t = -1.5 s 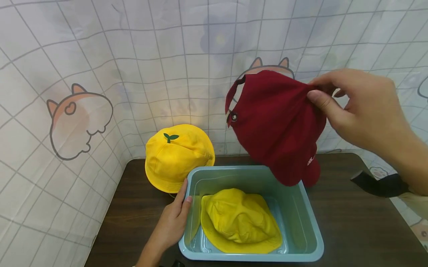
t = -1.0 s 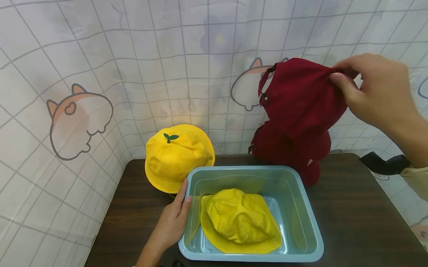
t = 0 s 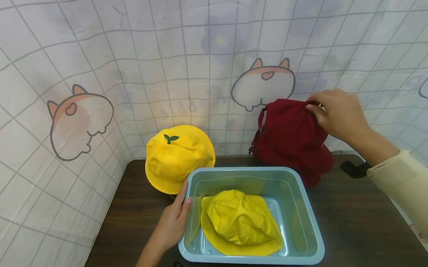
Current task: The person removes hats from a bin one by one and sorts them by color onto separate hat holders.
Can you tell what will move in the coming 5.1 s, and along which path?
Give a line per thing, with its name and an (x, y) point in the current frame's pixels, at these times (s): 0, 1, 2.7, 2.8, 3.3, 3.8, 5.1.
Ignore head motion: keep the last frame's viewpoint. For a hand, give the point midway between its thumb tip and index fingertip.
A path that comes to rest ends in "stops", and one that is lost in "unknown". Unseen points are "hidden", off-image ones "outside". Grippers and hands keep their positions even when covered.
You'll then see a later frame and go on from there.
dark red baseball cap: (294, 133) (291, 141) (293, 143) (293, 143) (293, 143) (289, 144) (287, 145)
left hand: (190, 185) (191, 185) (253, 140) (257, 140) (261, 143) (252, 146) (251, 149)
right hand: (303, 106) (295, 124) (338, 159) (335, 161) (318, 168) (313, 170) (306, 173)

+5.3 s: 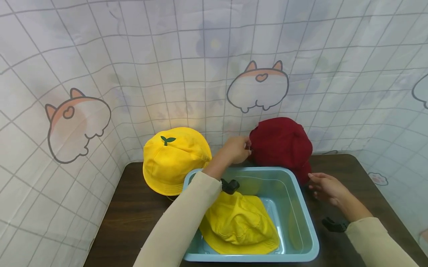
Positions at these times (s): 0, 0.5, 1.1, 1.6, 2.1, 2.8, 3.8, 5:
plain yellow bucket hat: (238, 222) (238, 222) (238, 222) (238, 222) (238, 222) (238, 222) (236, 221) (241, 211)
left hand: (248, 149) (235, 144) (204, 163) (190, 180) (185, 186) (187, 189) stops
right hand: (302, 174) (312, 160) (305, 140) (262, 157) (234, 181) (226, 206) (234, 209) (245, 189)

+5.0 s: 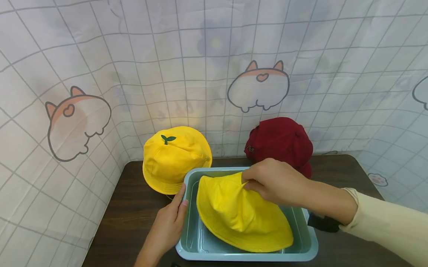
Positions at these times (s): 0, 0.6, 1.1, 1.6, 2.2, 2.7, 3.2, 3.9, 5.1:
plain yellow bucket hat: (241, 211) (229, 184) (195, 150) (161, 121) (157, 133) (159, 145) (168, 155) (170, 152) (170, 151)
left hand: (187, 188) (189, 192) (187, 190) (187, 189) (186, 189) (187, 190) (186, 189) (185, 189) (152, 178)
right hand: (245, 188) (232, 151) (198, 114) (163, 84) (155, 99) (154, 114) (160, 128) (174, 113) (203, 151)

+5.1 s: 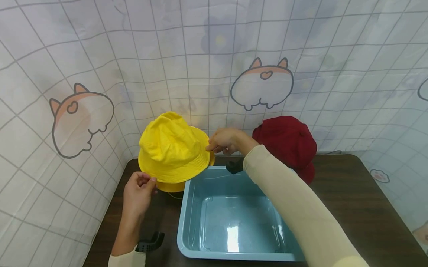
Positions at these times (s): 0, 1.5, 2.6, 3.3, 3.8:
left hand: (155, 176) (157, 176) (142, 148) (149, 142) (150, 152)
right hand: (206, 149) (210, 148) (213, 154) (210, 161) (211, 162)

